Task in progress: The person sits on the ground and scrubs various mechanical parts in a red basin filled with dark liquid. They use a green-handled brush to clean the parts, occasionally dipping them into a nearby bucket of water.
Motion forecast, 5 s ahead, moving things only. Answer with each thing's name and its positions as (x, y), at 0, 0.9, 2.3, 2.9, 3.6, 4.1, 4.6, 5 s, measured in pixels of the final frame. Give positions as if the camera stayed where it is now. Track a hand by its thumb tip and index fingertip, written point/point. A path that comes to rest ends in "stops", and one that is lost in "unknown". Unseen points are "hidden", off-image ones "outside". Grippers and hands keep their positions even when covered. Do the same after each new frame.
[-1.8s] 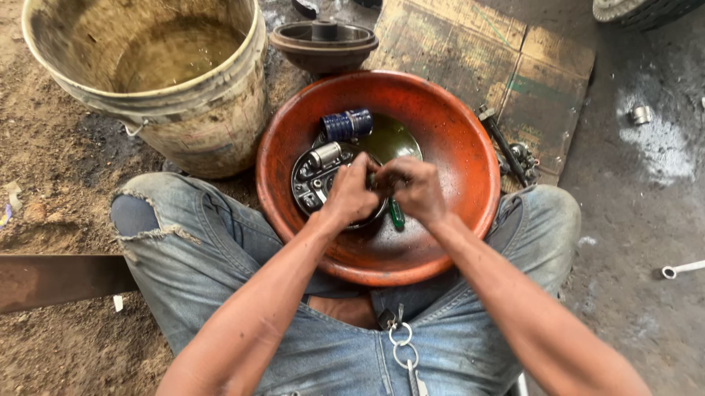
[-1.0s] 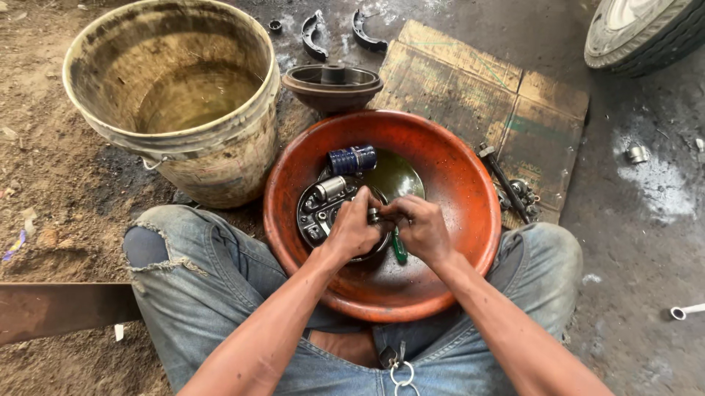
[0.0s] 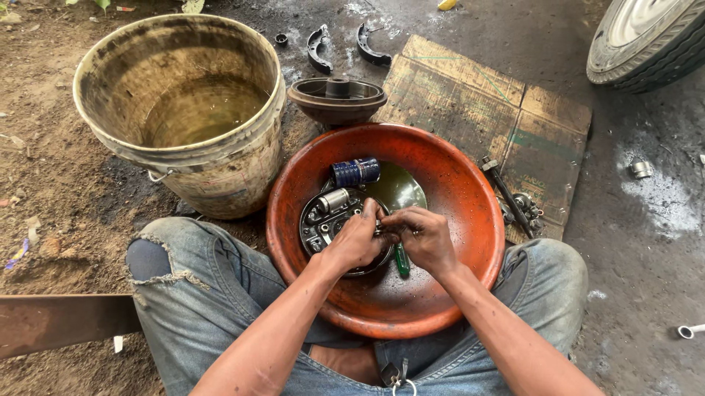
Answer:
small shiny metal piston: (379, 225) hidden (354, 228) (362, 234) (378, 235) stops
dark reddish scrap of sandpaper: (391, 234) (413, 207) (420, 211) (416, 229) (395, 240) (394, 243) (393, 246) (400, 235)
left hand: (396, 238)/(377, 216) (396, 223)/(404, 209) (358, 237)/(358, 217) (378, 248)/(373, 224) (383, 247)/(374, 234) (388, 247)/(375, 237) (386, 253)/(376, 239) (380, 249)/(369, 234)
right hand: (399, 225)/(385, 219) (428, 211)/(420, 201) (416, 216)/(410, 205) (398, 229)/(396, 216) (397, 233)/(383, 225) (403, 236)/(381, 229) (403, 227)/(386, 227) (405, 227)/(399, 220)

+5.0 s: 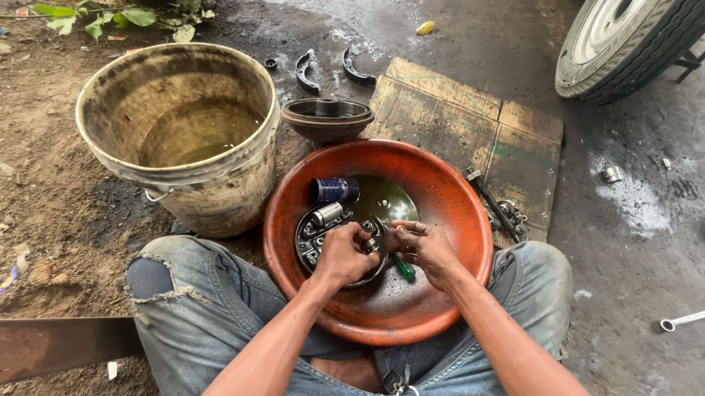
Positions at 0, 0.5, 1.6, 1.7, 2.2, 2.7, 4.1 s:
dark reddish scrap of sandpaper: (394, 241) (393, 245) (387, 249) stops
right hand: (399, 232)/(393, 227) (384, 245)/(378, 235) (395, 240)/(378, 238) (395, 244)/(373, 243) (389, 238)/(377, 241) (399, 239)/(381, 233) (385, 242)/(376, 233)

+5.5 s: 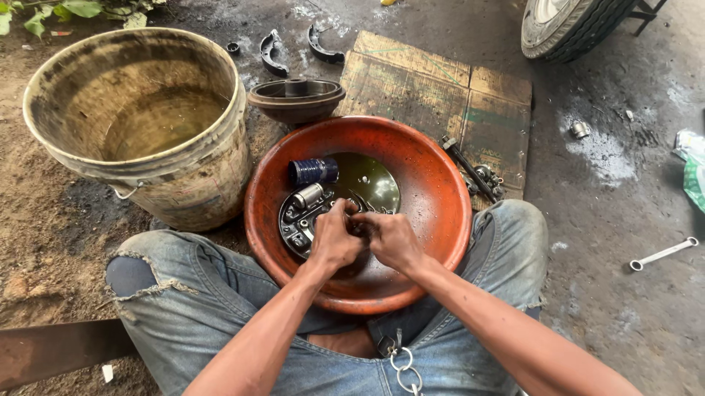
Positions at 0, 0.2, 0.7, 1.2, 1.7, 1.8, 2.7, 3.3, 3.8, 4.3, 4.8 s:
right hand: (374, 227)/(354, 214) (370, 227)/(351, 214) (377, 234)/(354, 213) (380, 233)/(359, 216) (400, 198)/(390, 188) (392, 206)/(385, 193) (373, 218)/(358, 220) (373, 213)/(361, 216) (380, 221)/(363, 220) (377, 223)/(360, 222) (381, 219)/(369, 214)

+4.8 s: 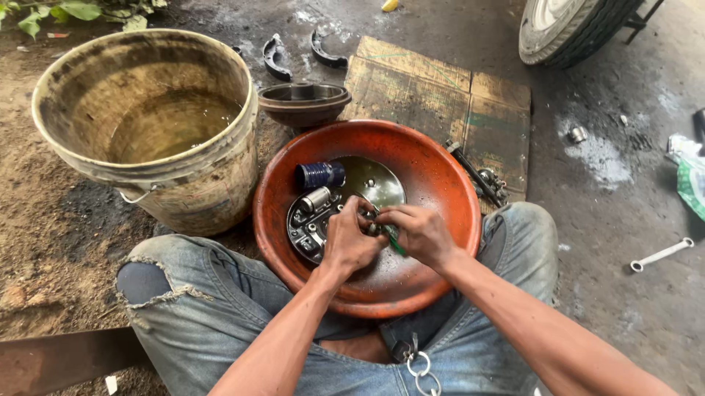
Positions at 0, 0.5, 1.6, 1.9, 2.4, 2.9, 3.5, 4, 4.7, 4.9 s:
left hand: (380, 237)/(369, 212) (377, 234)/(371, 208) (378, 237)/(368, 210) (371, 237)/(370, 204) (369, 238)/(371, 208) (377, 241)/(370, 211) (381, 242)/(373, 207) (379, 238)/(364, 227) stops
right hand: (393, 223)/(381, 218) (409, 216)/(390, 210) (398, 226)/(379, 219) (393, 236)/(373, 231) (390, 233)/(370, 232) (393, 233)/(379, 224) (406, 198)/(402, 197) (399, 217)/(394, 216) (394, 244)/(374, 233) (397, 240)/(375, 231)

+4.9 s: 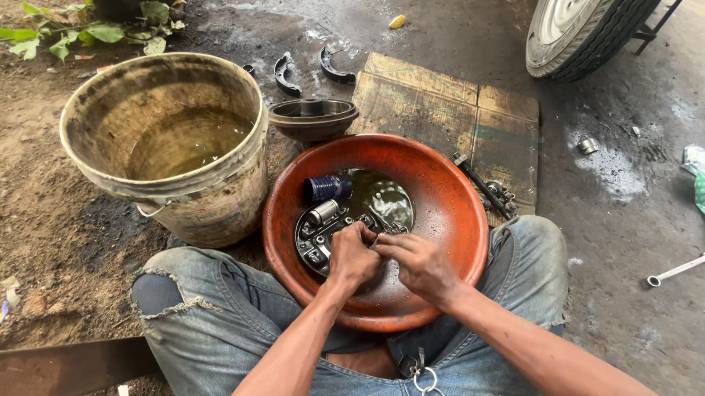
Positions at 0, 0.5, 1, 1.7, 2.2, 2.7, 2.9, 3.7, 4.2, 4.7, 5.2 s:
left hand: (385, 250)/(374, 242) (382, 248)/(377, 241) (387, 253)/(373, 243) (381, 250)/(375, 245) (377, 246)/(374, 243) (380, 250)/(373, 244) (379, 249)/(372, 244) (378, 244)/(373, 237) (383, 250)/(367, 226) (373, 249)/(368, 224) (376, 249)/(376, 228)
right hand: (404, 251)/(382, 242) (404, 250)/(383, 246) (402, 244)/(385, 240) (405, 248)/(384, 240) (398, 250)/(378, 244) (403, 243)/(383, 237) (403, 240)/(383, 235) (396, 246)/(378, 242) (399, 242)/(380, 238) (396, 248)/(377, 241) (406, 208)/(401, 204)

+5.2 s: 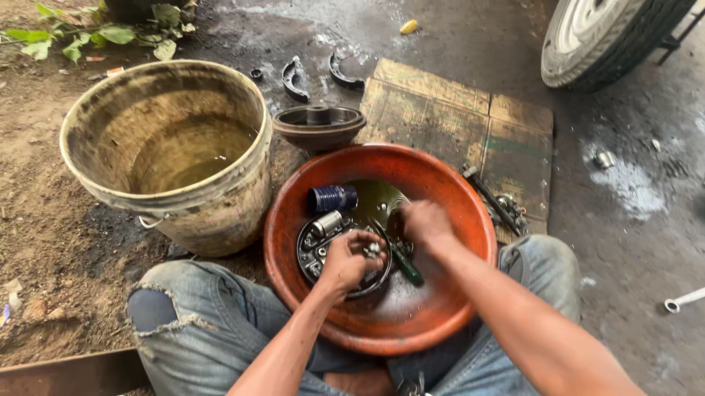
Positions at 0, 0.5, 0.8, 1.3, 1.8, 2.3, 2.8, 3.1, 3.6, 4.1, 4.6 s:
small shiny metal piston: (371, 250) (376, 248) (366, 245) (344, 253) (350, 244) (329, 258) (327, 247) (332, 238) (342, 242) hidden hidden
dark reddish scrap of sandpaper: (398, 223) (406, 225) (402, 256) hidden hidden hidden hidden hidden (412, 248) stops
left hand: (379, 264)/(380, 242) (382, 263)/(380, 242) (373, 256)/(373, 239) (346, 238)/(346, 238) (348, 234)/(355, 236) (335, 245)/(343, 244) (333, 229)/(336, 230) (328, 225)/(341, 226) (343, 224)/(347, 220) (339, 194)/(342, 205) (342, 241)/(350, 229)
right hand: (412, 220)/(407, 216) (398, 225)/(391, 217) (405, 257)/(392, 253) (404, 236)/(393, 227) (396, 244)/(384, 222) (421, 246)/(417, 237) (412, 252)/(403, 248) (405, 224)/(394, 203) (347, 207)/(343, 210) (291, 185)/(306, 204) (400, 215)/(387, 210)

